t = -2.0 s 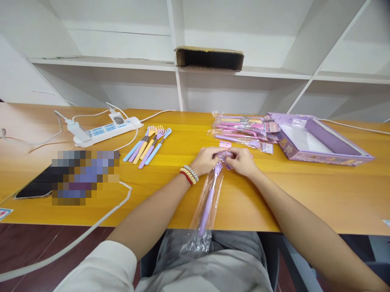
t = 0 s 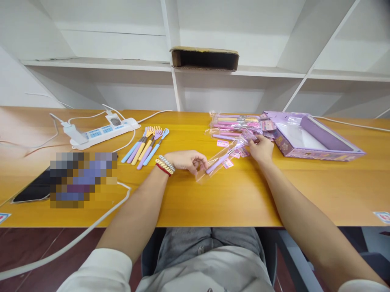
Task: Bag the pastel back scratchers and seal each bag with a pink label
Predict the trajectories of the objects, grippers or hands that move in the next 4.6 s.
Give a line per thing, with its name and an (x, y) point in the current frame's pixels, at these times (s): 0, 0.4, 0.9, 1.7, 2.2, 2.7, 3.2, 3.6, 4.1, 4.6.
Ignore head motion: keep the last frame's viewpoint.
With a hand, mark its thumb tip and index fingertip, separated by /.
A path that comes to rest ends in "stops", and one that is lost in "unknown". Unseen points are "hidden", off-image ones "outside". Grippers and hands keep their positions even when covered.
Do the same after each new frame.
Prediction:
purple back scratcher in clear bag: (226, 156) (226, 156) (229, 147) (233, 135) (240, 135) (251, 120) (243, 118) (245, 116) (243, 117) (240, 118)
left hand: (197, 176)/(208, 172) (202, 177)/(203, 176) (209, 156)/(204, 154) (214, 146)/(206, 138) (220, 149)/(219, 149) (206, 146)/(205, 145) (209, 152)/(210, 151) (212, 156)/(213, 154) stops

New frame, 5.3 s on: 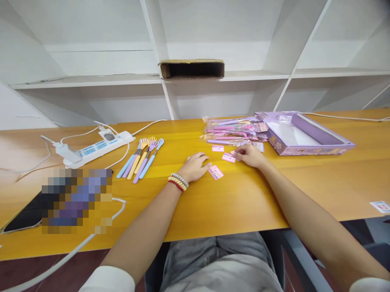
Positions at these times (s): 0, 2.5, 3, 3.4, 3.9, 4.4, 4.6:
bunch of empty clear plastic bags: (286, 127) hidden hidden (294, 81) (184, 131) (179, 139) (183, 139)
left hand: (211, 164)/(210, 159) (198, 159)/(197, 154) (198, 160)/(197, 154) (199, 160)/(197, 154) (169, 142)/(167, 138) (190, 156)/(188, 153) (188, 157)/(187, 155)

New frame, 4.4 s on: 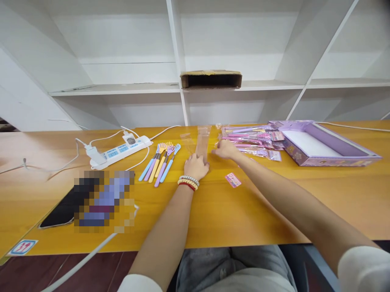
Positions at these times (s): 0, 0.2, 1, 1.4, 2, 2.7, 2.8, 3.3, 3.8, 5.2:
blue telescopic back scratcher: (170, 163) (170, 163) (175, 156) (219, 144) (260, 158) (251, 166) (252, 166) (250, 164) (253, 162) (250, 160)
bunch of empty clear plastic bags: (200, 144) (204, 145) (214, 147) stops
small pink label: (233, 180) (233, 180) (233, 180) (233, 180) (233, 180) (227, 173) (227, 171) (231, 168) (234, 169) (234, 164)
left hand: (208, 161)/(204, 158) (205, 162)/(204, 160) (175, 159)/(170, 158) (216, 151)/(214, 148) (236, 170)/(236, 165) (237, 180)/(227, 172) (235, 175)/(228, 171) (234, 165)/(233, 159) (235, 170)/(233, 162) (236, 172)/(231, 162)
right hand: (213, 152)/(217, 154) (231, 157)/(233, 155) (245, 159)/(243, 160) (243, 158)/(244, 163) (257, 143)/(254, 157) (240, 157)/(246, 166) (238, 159)/(243, 166) (237, 169)/(246, 165) (239, 165)/(249, 163) (247, 158)/(244, 165)

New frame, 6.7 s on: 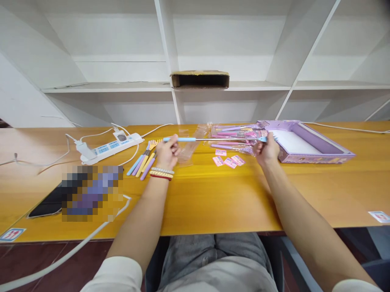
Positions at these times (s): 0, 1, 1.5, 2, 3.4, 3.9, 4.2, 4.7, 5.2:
blue telescopic back scratcher: (216, 140) (214, 142) (214, 143) (213, 149) (207, 140) (205, 137) (206, 141) (220, 141) (220, 148)

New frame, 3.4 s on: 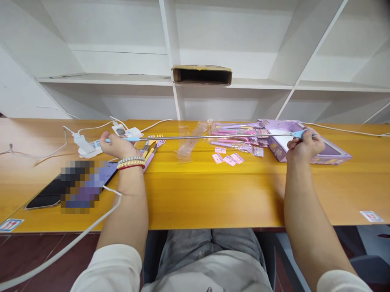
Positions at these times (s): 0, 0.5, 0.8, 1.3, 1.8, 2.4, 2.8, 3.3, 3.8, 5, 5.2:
blue telescopic back scratcher: (207, 137) (206, 134) (206, 138) (220, 138) (220, 145) (216, 144) (216, 133) (211, 135) stops
left hand: (118, 123)/(117, 124) (112, 128)/(108, 129) (112, 127)/(115, 132) (188, 135)/(181, 135) (206, 145)/(199, 144) (199, 139)/(192, 140) (135, 126)/(132, 127) (124, 130)/(113, 128) (184, 135)/(163, 130) unknown
right hand: (308, 131)/(305, 130) (300, 129)/(300, 130) (297, 134)/(296, 135) (258, 134)/(256, 138) (240, 145)/(239, 144) (239, 144)/(238, 150) (296, 130)/(296, 139) (299, 135)/(299, 133) (265, 138)/(263, 140) (307, 134)/(303, 133) (298, 135)/(294, 136)

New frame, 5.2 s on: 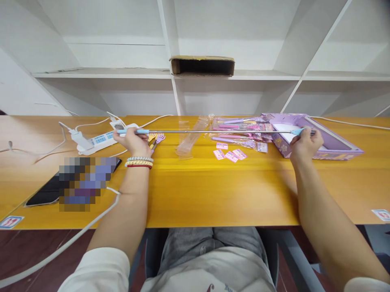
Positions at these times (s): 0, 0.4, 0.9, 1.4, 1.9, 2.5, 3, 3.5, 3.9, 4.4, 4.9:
blue telescopic back scratcher: (214, 131) (227, 140) (236, 138) (236, 142) (230, 150) (234, 150) (226, 155) (227, 154) (230, 151) (227, 154) (225, 155)
left hand: (141, 125)/(141, 120) (227, 154)/(205, 133) (220, 149)/(214, 141) (227, 157)/(219, 163) (234, 170)/(224, 175) (196, 142)/(199, 137) (176, 142)/(177, 146) (185, 143)/(181, 143) (216, 156)/(215, 151) (221, 163)/(216, 156) (221, 165)/(211, 157)
right hand: (305, 129)/(301, 130) (253, 138)/(253, 140) (259, 131)/(258, 132) (241, 131)/(235, 137) (225, 145)/(228, 156) (229, 147)/(232, 156) (219, 155)/(225, 162) (222, 154)/(226, 159) (224, 150)/(227, 155) (223, 155)/(225, 158) (221, 157)/(226, 160)

